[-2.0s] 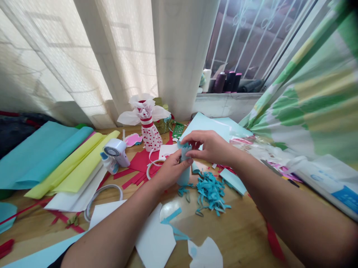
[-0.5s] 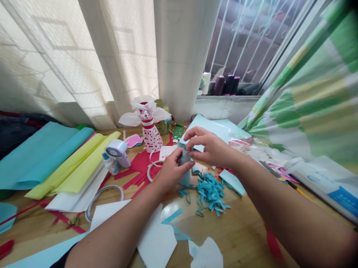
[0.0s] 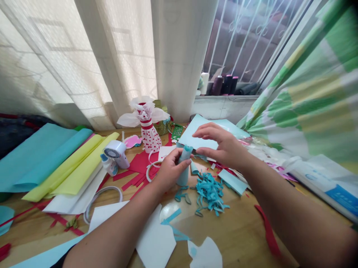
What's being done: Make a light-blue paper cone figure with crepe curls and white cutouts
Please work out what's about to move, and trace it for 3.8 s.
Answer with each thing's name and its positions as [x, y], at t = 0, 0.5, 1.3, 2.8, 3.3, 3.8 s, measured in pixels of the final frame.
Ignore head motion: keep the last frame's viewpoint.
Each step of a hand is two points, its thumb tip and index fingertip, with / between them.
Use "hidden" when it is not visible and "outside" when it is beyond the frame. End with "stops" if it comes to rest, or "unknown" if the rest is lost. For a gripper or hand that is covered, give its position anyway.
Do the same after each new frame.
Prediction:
white paper cutout with curved edges: [205, 255] [205, 255] [205, 255] [205, 255] [204, 257] [210, 237]
left hand: [192, 159]/[191, 155] [193, 161]/[190, 157] [193, 164]/[191, 157] [193, 167]/[190, 155] [172, 147]/[170, 140] [209, 252]/[200, 220]
right hand: [197, 151]/[193, 141] [186, 163]/[178, 144] [187, 151]/[188, 155] [236, 222]/[231, 217] [213, 256]/[210, 247] [223, 245]/[223, 248]

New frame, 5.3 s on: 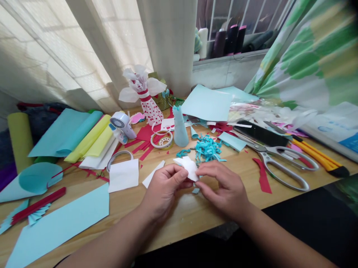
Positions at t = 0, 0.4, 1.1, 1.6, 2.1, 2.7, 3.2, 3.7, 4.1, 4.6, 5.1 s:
white paper cutout with curved edges: [187, 167] [188, 167] [183, 137] [175, 112] [178, 115] [178, 113] [178, 114] [176, 114] [174, 113] [176, 113] [172, 111]
left hand: [189, 170]/[188, 177] [193, 176]/[191, 179] [155, 126]/[167, 119] [172, 98]/[164, 95] [171, 106]/[165, 100] [176, 112]/[174, 104] [171, 104]/[175, 103] [166, 111]/[164, 103] [165, 106]/[166, 107] [175, 114]/[171, 99] [177, 113]/[177, 107]
right hand: [198, 181]/[196, 175] [195, 187]/[195, 177] [189, 119]/[187, 121] [179, 94]/[181, 95] [179, 105]/[178, 103] [186, 104]/[181, 103] [186, 105]/[180, 106] [183, 105]/[180, 106] [182, 106]/[178, 107] [184, 108]/[178, 104] [175, 106]/[167, 104]

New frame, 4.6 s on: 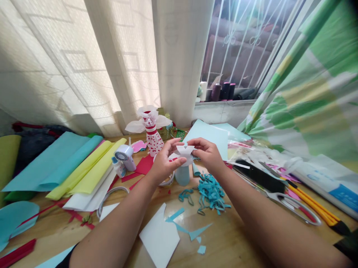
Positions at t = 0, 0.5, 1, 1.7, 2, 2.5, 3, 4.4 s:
left hand: [185, 158]/[180, 141] [186, 156]/[185, 148] [187, 159]/[186, 156] [185, 157]/[183, 147] [182, 154]/[183, 150] [185, 160]/[183, 152] [179, 156]/[183, 155] [184, 162]/[185, 160]
right hand: [193, 150]/[187, 146] [185, 150]/[178, 147] [184, 155]/[177, 151] [188, 152]/[187, 149] [187, 151]/[187, 151] [184, 158]/[185, 144] [186, 161]/[185, 150] [188, 162]/[189, 159]

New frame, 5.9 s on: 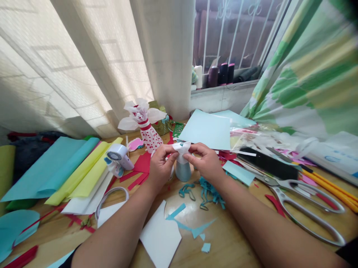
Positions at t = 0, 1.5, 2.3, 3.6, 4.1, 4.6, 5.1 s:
left hand: [177, 155]/[176, 154] [170, 145]/[172, 147] [172, 149]/[177, 151] [177, 149]/[177, 152] [174, 148]/[177, 148] [181, 154]/[176, 159] [182, 154]/[173, 148]

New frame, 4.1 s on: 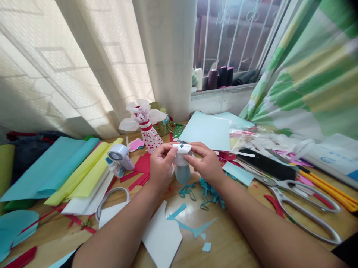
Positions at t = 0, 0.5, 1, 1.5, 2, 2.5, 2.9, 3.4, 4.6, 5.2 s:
left hand: [175, 148]/[178, 149] [182, 154]/[177, 159] [183, 154]/[174, 149] [183, 154]/[181, 146] [184, 154]/[182, 150] [185, 154]/[184, 151] [184, 155]/[183, 151] [186, 157]/[185, 152] [187, 158]/[186, 158] [186, 157]/[185, 159]
right hand: [185, 156]/[182, 149] [185, 156]/[182, 150] [185, 156]/[191, 151] [185, 157]/[188, 148] [186, 154]/[184, 145] [184, 153]/[184, 150] [185, 155]/[185, 151] stops

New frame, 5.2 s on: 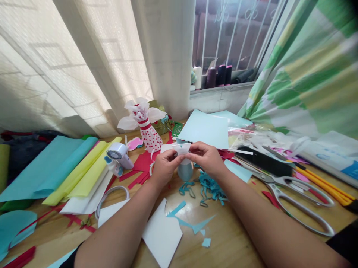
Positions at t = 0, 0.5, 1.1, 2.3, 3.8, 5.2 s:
light-blue paper cone: [185, 169] [185, 168] [185, 169] [185, 169] [177, 179] [188, 166]
white paper cutout with curved edges: [181, 150] [179, 150] [183, 152] [181, 150] [168, 145] [184, 150]
left hand: [186, 156]/[185, 157] [185, 155]/[184, 152] [188, 158]/[185, 151] [187, 156]/[186, 153] [169, 154]/[177, 155] [190, 157]/[186, 153]
right hand: [185, 155]/[186, 151] [187, 154]/[186, 151] [189, 145]/[189, 146] [185, 155]/[184, 150] [198, 142]/[196, 140] [189, 153]/[188, 150]

